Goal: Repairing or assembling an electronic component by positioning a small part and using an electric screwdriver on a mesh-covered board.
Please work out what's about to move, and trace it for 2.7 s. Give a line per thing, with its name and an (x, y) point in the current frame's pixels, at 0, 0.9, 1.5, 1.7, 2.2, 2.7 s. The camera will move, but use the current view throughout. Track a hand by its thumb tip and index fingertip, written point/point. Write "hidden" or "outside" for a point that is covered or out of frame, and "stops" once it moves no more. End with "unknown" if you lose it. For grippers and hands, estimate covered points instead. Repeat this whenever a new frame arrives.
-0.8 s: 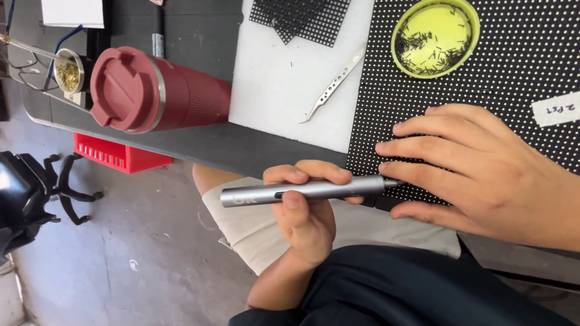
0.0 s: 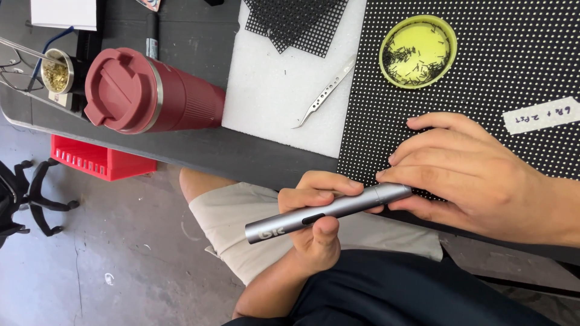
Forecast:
silver electric screwdriver: (330, 212) (332, 207) (332, 202) (333, 202) (278, 215) (341, 222)
left hand: (324, 221)/(325, 201) (327, 218)/(321, 198) (322, 209)/(319, 192) (321, 210)/(320, 191) (278, 232)/(255, 193) (347, 227)/(336, 199)
right hand: (391, 207)/(384, 180) (390, 201)/(385, 171) (401, 204)/(401, 174) (402, 205)/(402, 175) (394, 215)/(395, 161) (398, 217)/(397, 165)

